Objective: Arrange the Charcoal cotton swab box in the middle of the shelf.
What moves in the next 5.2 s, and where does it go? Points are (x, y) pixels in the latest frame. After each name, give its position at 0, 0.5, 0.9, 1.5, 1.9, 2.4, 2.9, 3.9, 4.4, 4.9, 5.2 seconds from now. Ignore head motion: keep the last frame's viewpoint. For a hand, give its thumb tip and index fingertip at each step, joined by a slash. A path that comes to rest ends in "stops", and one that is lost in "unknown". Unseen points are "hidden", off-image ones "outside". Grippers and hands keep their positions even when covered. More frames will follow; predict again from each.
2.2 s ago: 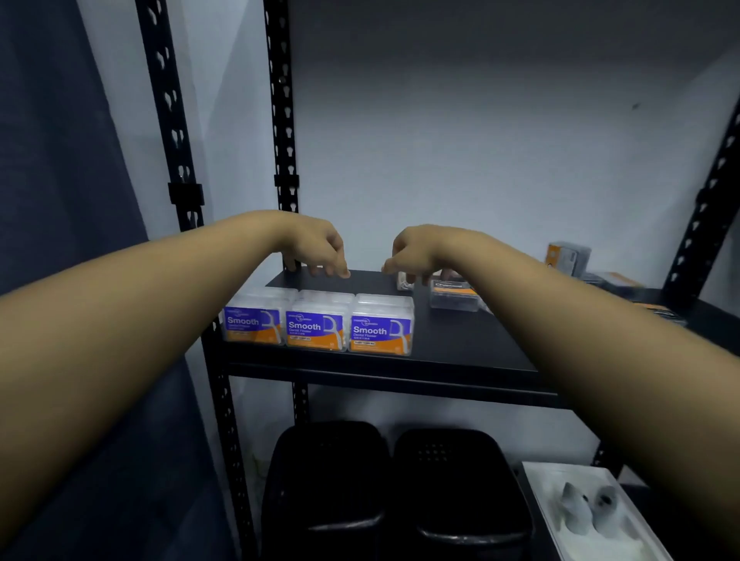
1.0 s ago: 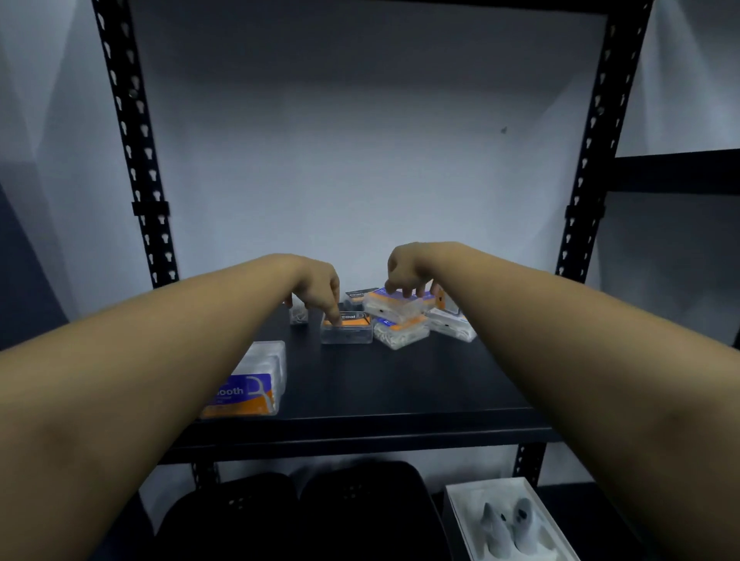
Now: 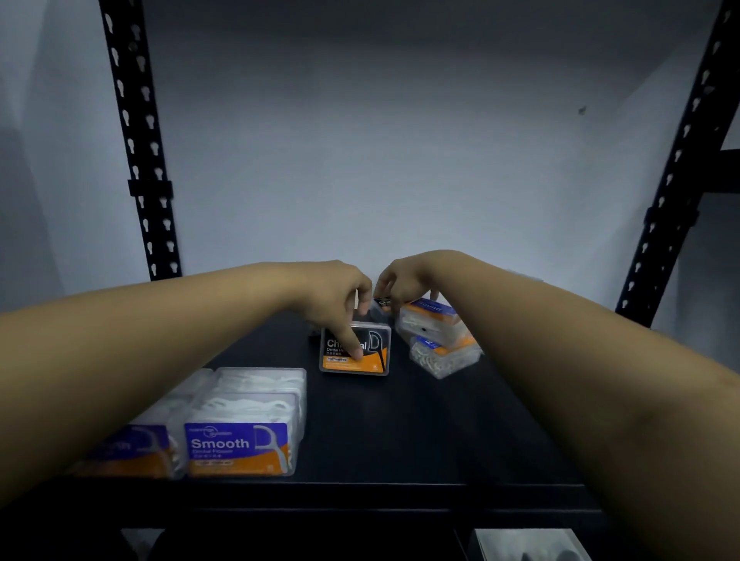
black and orange Charcoal box: (355, 348) (356, 354) (356, 355) (360, 344) (378, 349) (377, 416) (377, 412) stops
black and orange Charcoal box: (384, 307) (381, 302) (379, 306) (403, 267) (464, 281) (464, 413) (464, 413) (468, 413) stops
left hand: (364, 359)/(363, 318) (368, 365)/(364, 344) (368, 364)/(363, 344) (368, 351)/(364, 324) (390, 347)/(382, 321) (393, 426)/(390, 390) (391, 421)/(392, 386) (398, 423)/(394, 391) (465, 312)/(444, 296) (512, 335)/(483, 327) (545, 323)/(523, 313)
right hand: (395, 308)/(378, 293) (387, 329)/(376, 290) (386, 318)/(372, 295) (404, 273)/(395, 244) (466, 291)/(442, 244) (462, 420)/(430, 367) (462, 425)/(429, 371) (461, 427)/(430, 368) (548, 312)/(541, 293) (630, 341)/(625, 339) (650, 352)/(643, 340)

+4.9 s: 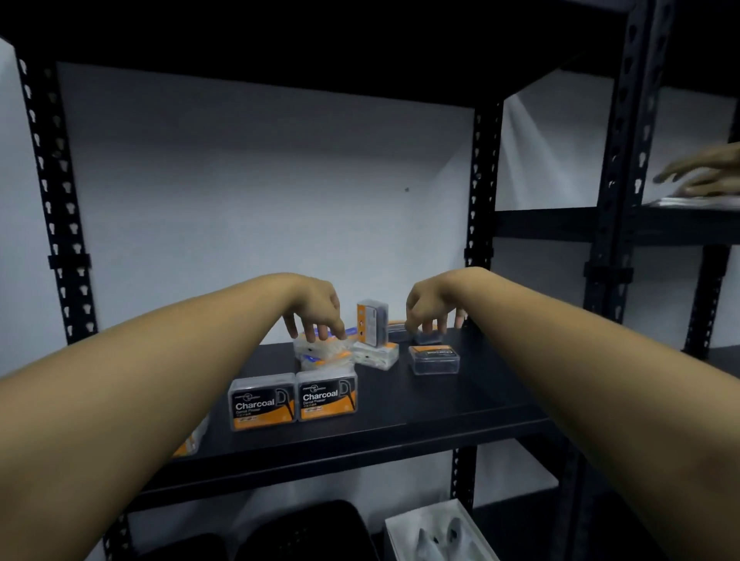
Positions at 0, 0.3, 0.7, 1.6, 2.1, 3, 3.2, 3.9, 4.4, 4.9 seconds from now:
black and orange Charcoal box: (372, 323) (372, 323) (374, 325) (370, 327) (376, 326) (320, 311) (284, 332) (269, 366) stops
black and orange Charcoal box: (434, 359) (434, 359) (435, 359) (433, 358) (433, 358) (408, 350) (393, 366) (383, 385) stops
left hand: (345, 338)/(331, 336) (371, 329)/(361, 325) (396, 296)/(369, 294) (380, 328)/(376, 297) (373, 340)/(368, 313) (318, 312)/(325, 299) (282, 332)/(292, 315) (268, 370)/(276, 354) (320, 388)/(323, 361) (279, 364)/(282, 341)
right hand: (414, 332)/(417, 332) (432, 338)/(435, 333) (431, 355)/(423, 346) (430, 356)/(417, 344) (429, 360)/(421, 342) (403, 359)/(384, 331) (388, 376)/(369, 351) (375, 398)/(357, 372) (369, 388)/(359, 370) (326, 380)/(321, 352)

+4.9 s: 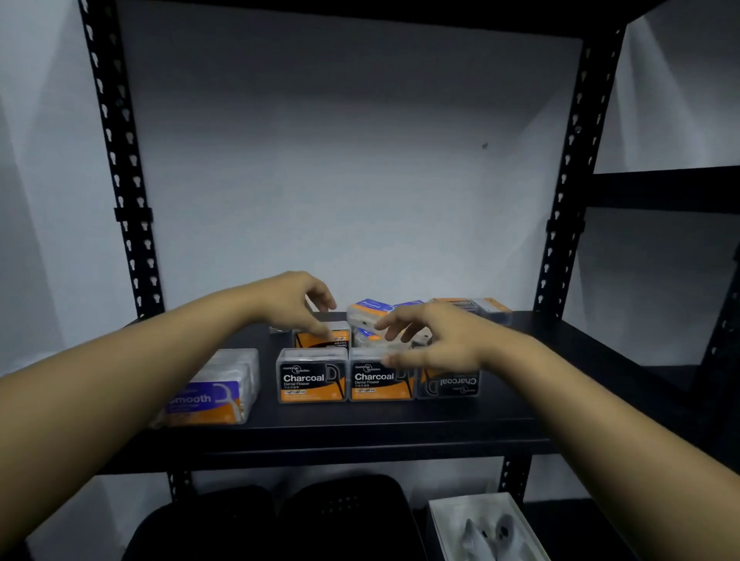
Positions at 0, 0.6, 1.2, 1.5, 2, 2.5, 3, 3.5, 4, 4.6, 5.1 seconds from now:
black and orange Charcoal box: (494, 310) (494, 310) (494, 310) (494, 310) (494, 310) (494, 310) (494, 310) (494, 310) (501, 315) (506, 316) (514, 319)
left hand: (331, 336)/(335, 311) (320, 347)/(327, 330) (335, 316)/(333, 310) (346, 285)/(329, 287) (383, 318)/(368, 305) (442, 310)/(432, 299) (458, 297)/(450, 287) (464, 314)/(450, 299) (460, 310)/(443, 300) (458, 310)/(435, 299) (464, 317)/(448, 299)
right hand: (384, 360)/(377, 328) (338, 368)/(333, 337) (338, 339)/(336, 317) (386, 291)/(393, 273) (476, 340)/(494, 331) (506, 330)/(517, 329) (502, 304)/(510, 302) (483, 303)/(508, 310) (485, 311)/(510, 310) (517, 321)/(497, 301) (497, 299)/(502, 304)

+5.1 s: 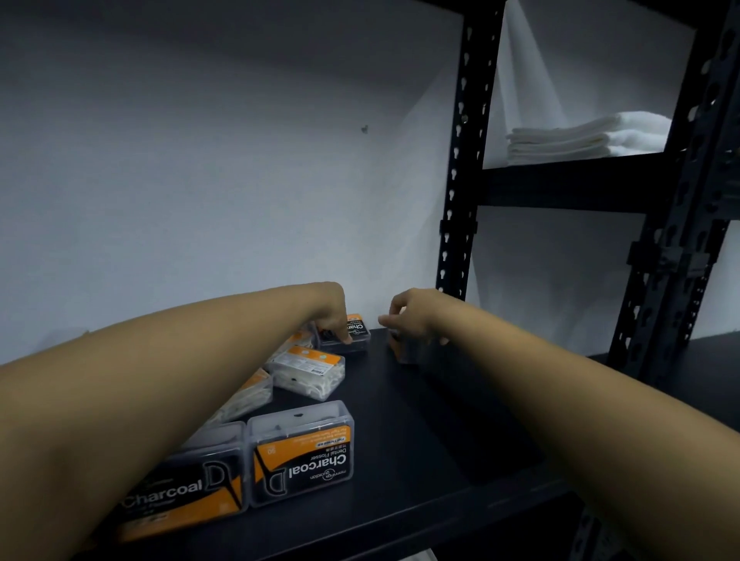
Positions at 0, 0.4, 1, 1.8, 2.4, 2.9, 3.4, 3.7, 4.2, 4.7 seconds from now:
black and orange Charcoal box: (343, 333) (345, 334) (347, 335) (344, 330) (345, 341) (339, 310) (254, 311) (209, 346) (204, 397) (202, 410)
black and orange Charcoal box: (405, 345) (407, 341) (407, 341) (408, 342) (409, 341) (407, 330) (351, 314) (300, 338) (285, 399) (271, 413)
left hand: (351, 343)/(334, 319) (351, 343)/(343, 316) (345, 353)/(351, 310) (355, 329)/(359, 304) (344, 344)/(348, 319) (341, 309)/(338, 293) (261, 302)/(259, 287) (218, 340)/(223, 318) (210, 401)/(216, 369) (191, 422)/(204, 392)
right hand: (386, 318)/(393, 323) (409, 338)/(400, 312) (406, 346)/(399, 315) (406, 348)/(403, 321) (406, 347)/(403, 323) (403, 337)/(403, 302) (351, 312)/(339, 284) (318, 326)/(298, 308) (312, 380)/(288, 352) (304, 398)/(279, 378)

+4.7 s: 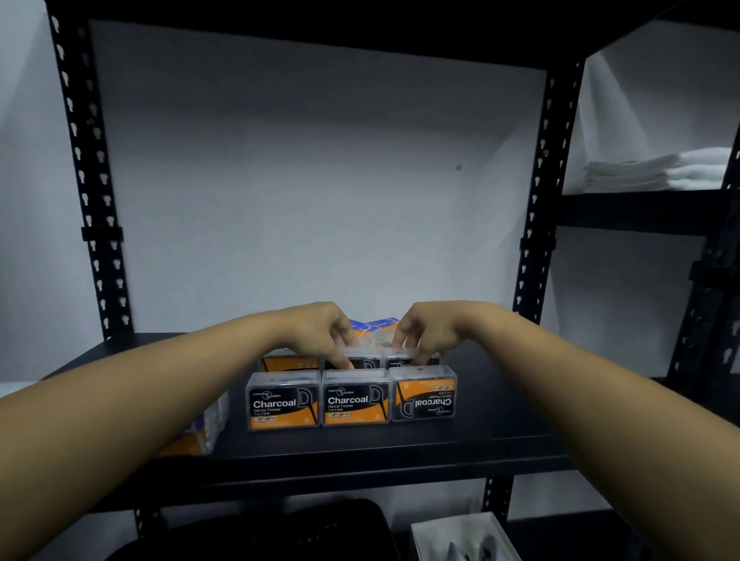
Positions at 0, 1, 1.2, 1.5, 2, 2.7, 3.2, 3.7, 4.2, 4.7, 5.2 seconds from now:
black and orange Charcoal box: (283, 403) (283, 403) (283, 403) (283, 403) (283, 403) (283, 403) (285, 404) (282, 409) (278, 421) stops
black and orange Charcoal box: (355, 398) (355, 398) (355, 398) (355, 398) (355, 398) (355, 398) (353, 400) (353, 402) (353, 415) stops
black and orange Charcoal box: (423, 394) (424, 394) (425, 393) (428, 377) (436, 389) (421, 397) (414, 397) (414, 400) (419, 411) (428, 410) (428, 410)
left hand: (351, 368)/(355, 352) (358, 414)/(351, 381) (358, 418)/(352, 381) (355, 418)/(352, 381) (356, 417)/(353, 379) (357, 414)/(353, 376) (321, 402)/(320, 374) (329, 407)/(325, 381) (327, 420)/(326, 394) (324, 340)/(316, 328) (339, 348)/(332, 348)
right hand: (418, 363)/(398, 350) (437, 413)/(427, 365) (440, 415)/(434, 371) (457, 390)/(454, 345) (421, 392)/(410, 347) (413, 406)/(396, 366) (378, 400)/(373, 365) (379, 400)/(372, 373) (382, 411)/(374, 382) (393, 344)/(388, 319) (370, 351)/(367, 344)

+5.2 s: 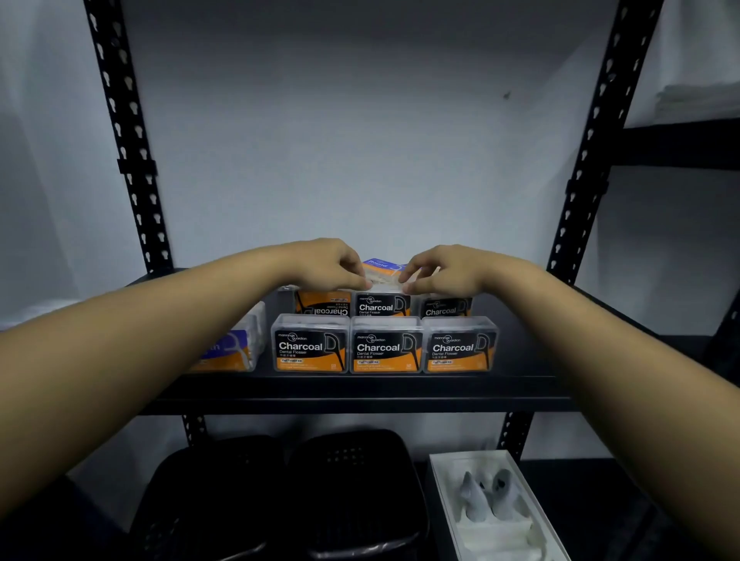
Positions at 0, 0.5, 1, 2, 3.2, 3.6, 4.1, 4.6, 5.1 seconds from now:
black and orange Charcoal box: (323, 301) (321, 305) (325, 307) (334, 310) hidden hidden hidden hidden hidden
black and orange Charcoal box: (384, 303) (386, 306) (383, 308) (375, 310) (380, 320) stops
left hand: (372, 283)/(364, 284) (377, 286)/(369, 299) (375, 345)/(375, 298) (372, 351)/(358, 313) (380, 308)/(363, 316) (373, 302)/(354, 319) (372, 302)/(352, 319) (372, 302)/(349, 319) (367, 304)/(355, 315)
right hand: (403, 288)/(399, 282) (406, 290)/(406, 296) (394, 294)/(399, 305) (390, 303)/(405, 317) (393, 306)/(409, 324) (392, 306)/(383, 308) (392, 306)/(386, 314) stops

